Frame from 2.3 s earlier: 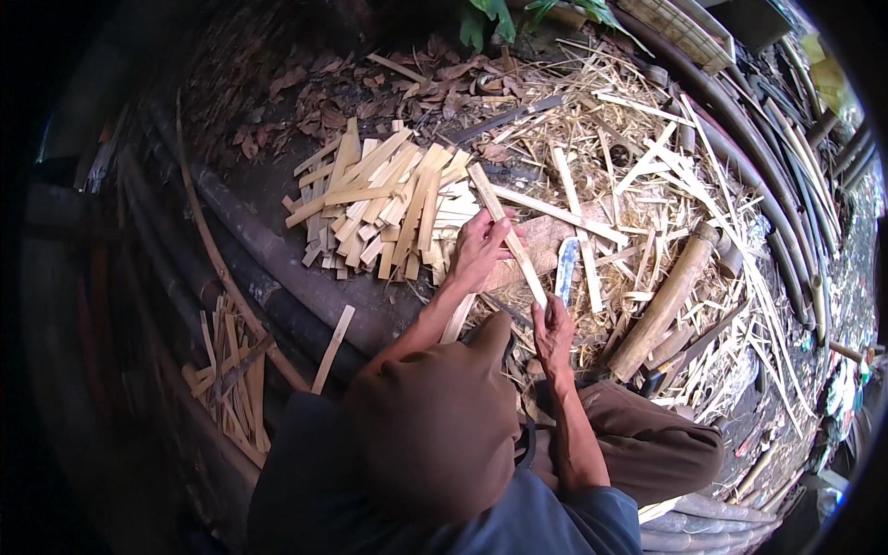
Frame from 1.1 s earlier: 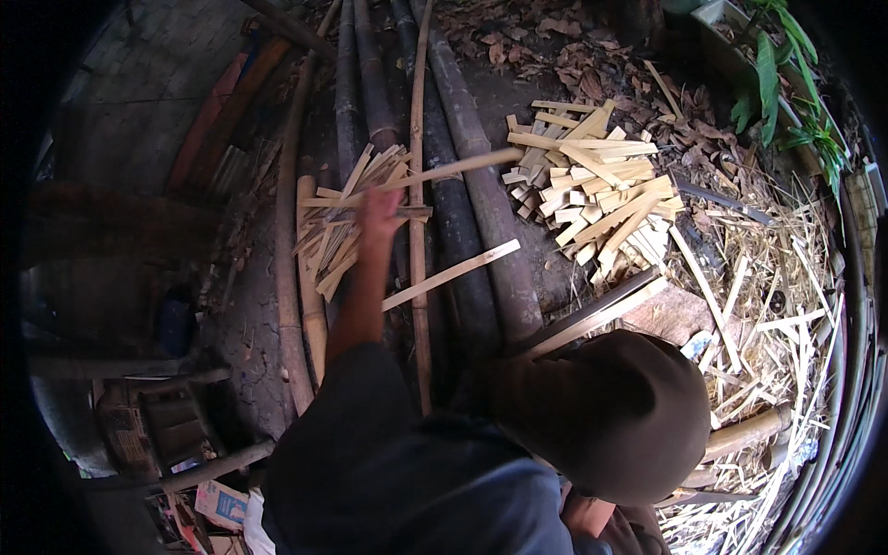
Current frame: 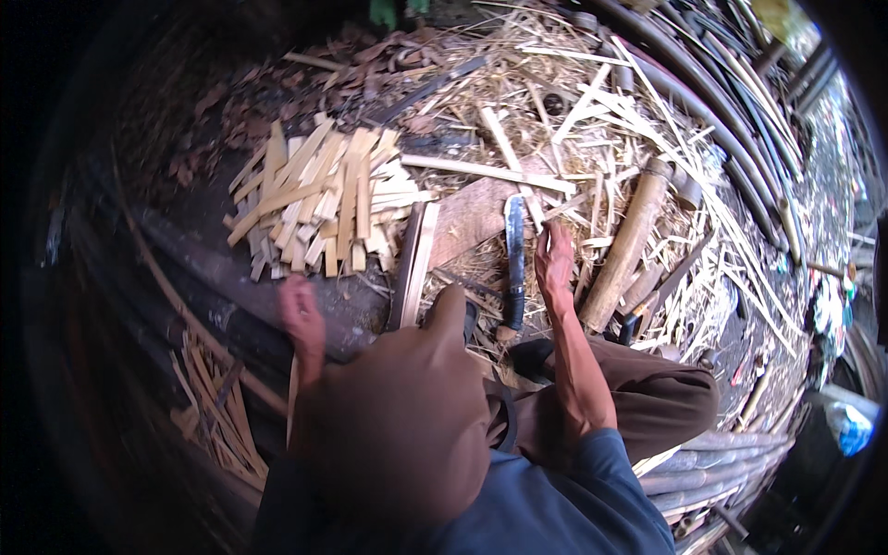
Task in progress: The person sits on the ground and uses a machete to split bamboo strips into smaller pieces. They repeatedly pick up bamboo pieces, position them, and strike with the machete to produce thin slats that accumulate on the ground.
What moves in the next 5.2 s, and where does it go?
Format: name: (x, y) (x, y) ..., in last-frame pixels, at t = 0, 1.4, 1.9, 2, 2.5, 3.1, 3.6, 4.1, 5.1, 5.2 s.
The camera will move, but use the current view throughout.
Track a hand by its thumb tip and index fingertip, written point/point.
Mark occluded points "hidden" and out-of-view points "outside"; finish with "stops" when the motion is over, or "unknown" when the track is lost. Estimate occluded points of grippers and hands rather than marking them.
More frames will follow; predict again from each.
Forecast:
machete with black handle: (515, 266) (515, 266) (515, 254) (519, 251) (583, 265) (618, 288) (656, 254) (732, 267) (740, 300) (738, 302)
bamboo slat with brown side: (488, 173) (351, 180) (361, 222) (363, 221) (352, 214) (409, 142) (500, 189) (524, 189) (544, 224) (543, 225)
pale bamboo slat: (513, 164) (342, 183) (348, 233) (349, 231) (342, 225) (359, 228) stops
left hand: (304, 290)/(300, 280) (365, 177)/(367, 163) (287, 168)/(297, 167) (293, 167)/(298, 166) (277, 172)/(279, 169) (336, 82)/(379, 72) (524, 159)/(531, 160) (550, 184)/(559, 210) (581, 228)/(587, 243) (574, 229)/(583, 239)
right hand: (546, 233)/(546, 227) (475, 272)/(489, 252) (511, 308)/(526, 290) (515, 303)/(529, 286) (546, 294)/(557, 289) (585, 282)/(576, 286) (571, 296)/(593, 257) (621, 279)/(593, 241) (626, 287)/(583, 315) (624, 287)/(576, 301)

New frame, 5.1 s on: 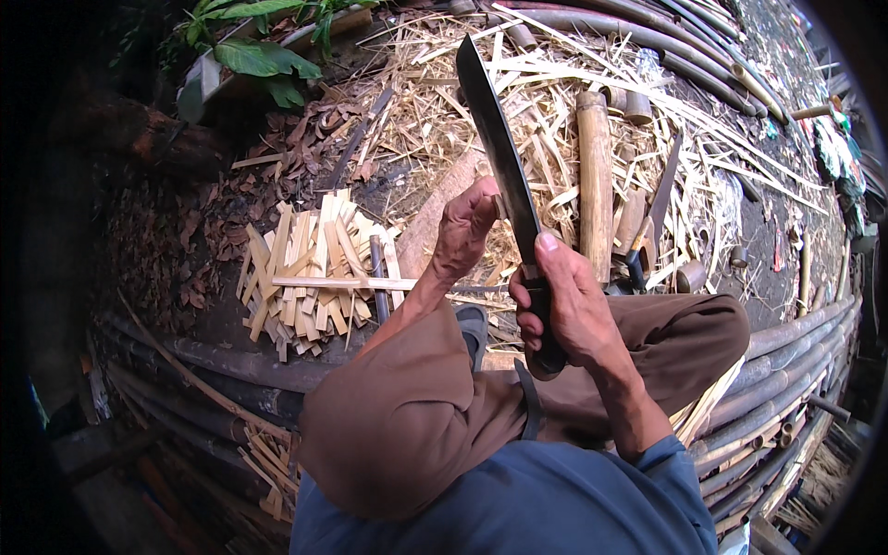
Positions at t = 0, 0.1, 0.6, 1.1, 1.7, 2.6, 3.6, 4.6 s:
machete with black handle: (513, 190) (510, 191) (483, 154) (421, 159) (431, 226) (393, 205) (406, 203) (485, 208)
bamboo slat with brown side: (497, 207) (497, 208) (484, 199) (451, 210) (383, 205) (387, 207) (398, 212) (395, 167)
left hand: (489, 199)/(514, 207) (485, 202)/(511, 205) (474, 195)/(492, 206) (367, 230)/(411, 223) (292, 199)/(318, 208) (306, 205)/(329, 216) (318, 218)/(343, 229) (357, 130)/(361, 116)
right hand: (543, 231)/(521, 277) (541, 232)/(509, 267) (515, 244)/(500, 199) (460, 250)/(471, 201) (449, 271)/(459, 254) (421, 255)/(429, 253) (448, 249)/(457, 251) (496, 238)/(500, 252)

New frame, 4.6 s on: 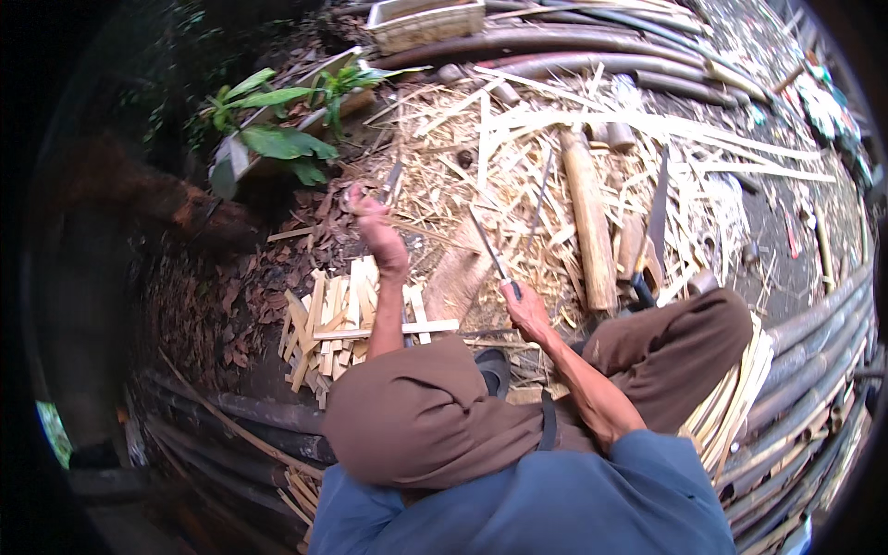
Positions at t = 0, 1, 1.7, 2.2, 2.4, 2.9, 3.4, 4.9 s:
machete with black handle: (495, 257) (514, 183) (468, 205) (463, 202) (460, 201) (461, 189) (481, 170) (512, 183)
bamboo slat with brown side: (409, 228) (426, 211) (466, 218) (470, 219) (469, 219) (472, 207) (481, 210) (497, 199)
left hand: (375, 200)/(378, 187) (423, 213)/(438, 202) (455, 218)/(477, 229) (458, 219)/(480, 232) (461, 219)/(479, 228) (463, 211)/(480, 222) (493, 223)/(479, 206) (512, 136)/(499, 149)
right hand: (509, 282)/(516, 295) (525, 239)/(533, 206) (510, 257)/(501, 241) (506, 273)/(501, 243) (503, 275)/(497, 243) (506, 271)/(500, 234) (523, 268)/(514, 229) (528, 227)/(532, 206)

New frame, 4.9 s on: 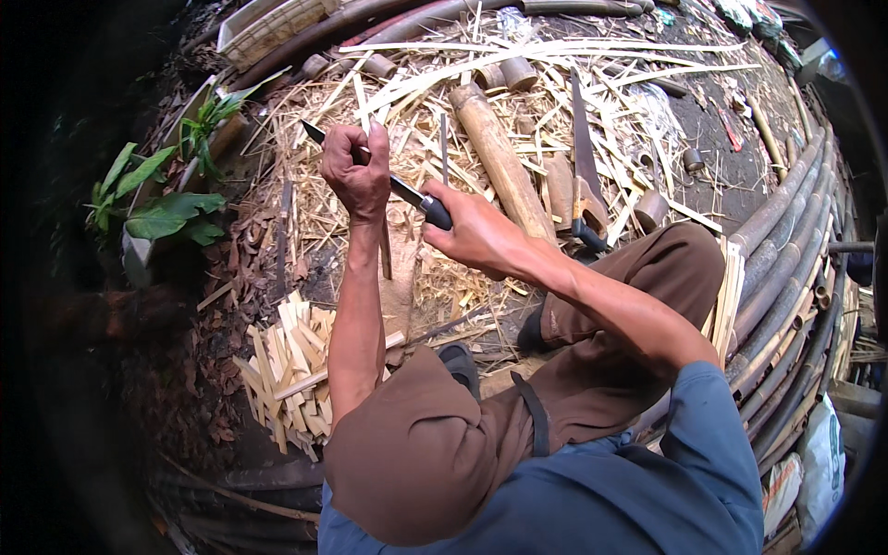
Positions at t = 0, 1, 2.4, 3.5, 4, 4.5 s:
machete with black handle: (393, 183) (422, 201) (390, 245) (381, 246) (385, 278) (415, 275)
bamboo slat with brown side: (382, 208) (397, 179) (346, 199) (360, 210) (326, 308) (319, 295)
thin pale split bamboo slat: hidden hidden hidden hidden (324, 299) (328, 269)
left hand: (374, 127)/(364, 148) (384, 114)/(384, 142) (305, 152)/(322, 178) (379, 213)/(334, 177) (271, 310)/(262, 311) (248, 304)/(253, 293)
right hand: (427, 229)/(426, 200) (444, 233)/(447, 216) (406, 266)/(421, 276) (413, 278)/(429, 272) (421, 312)/(424, 291) (437, 310)/(439, 299)

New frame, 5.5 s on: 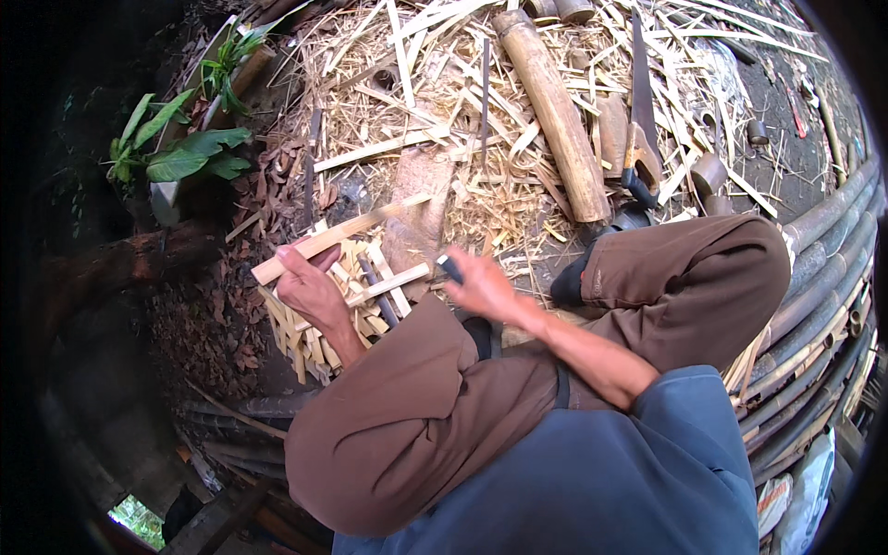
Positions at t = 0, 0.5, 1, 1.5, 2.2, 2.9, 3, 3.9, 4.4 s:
machete with black handle: (423, 244) (426, 235) (455, 225) (448, 206) (424, 227) (360, 251) (408, 232) (443, 217) (409, 238)
bamboo slat with brown side: (343, 232) (343, 243) (337, 226) (365, 210) (329, 255) (354, 233) (355, 233) (347, 246) (354, 246)
left hand: (278, 248)/(311, 241) (278, 261)/(309, 249) (312, 217)/(317, 207) (356, 247)/(369, 230) (266, 295)/(283, 284) (286, 263)/(305, 261) (292, 259)/(310, 258) (273, 289)/(290, 269) (270, 297)/(286, 277)
right hand: (444, 284)/(445, 264) (449, 278)/(451, 258) (478, 270)/(482, 250) (476, 256)/(482, 238) (449, 263)/(463, 247) (416, 281)/(429, 270) (436, 266)/(448, 264) (465, 242)/(477, 240) (441, 279)/(450, 269)

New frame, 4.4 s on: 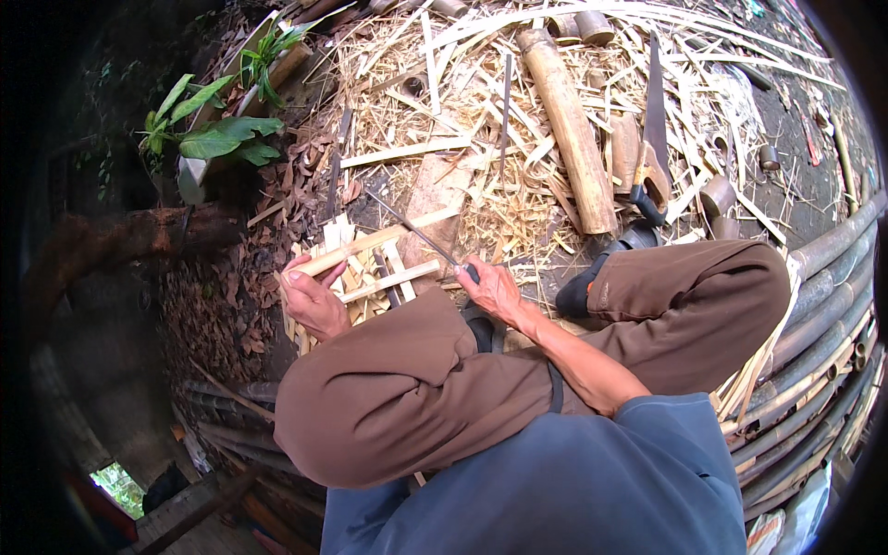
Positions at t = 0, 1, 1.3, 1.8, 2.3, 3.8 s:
machete with black handle: (423, 236) (473, 245) (478, 238) (488, 254) (488, 254) (463, 230)
bamboo slat with brown side: (372, 240) (367, 237) (318, 274) (349, 294) (410, 232) (410, 232)
thin pale split bamboo slat: (405, 151) (405, 151) (405, 151) (394, 158) (348, 221) (359, 226)
left hand: (288, 271)/(305, 256) (285, 266)/(303, 249) (219, 324)/(237, 289) (251, 331)/(267, 318) (273, 227)/(288, 214) (332, 230)/(346, 219)
right hand: (449, 276)/(459, 269) (491, 267)/(498, 265) (503, 264)/(515, 257) (472, 141)/(470, 135) (463, 203)/(465, 208) (480, 247)/(494, 268)

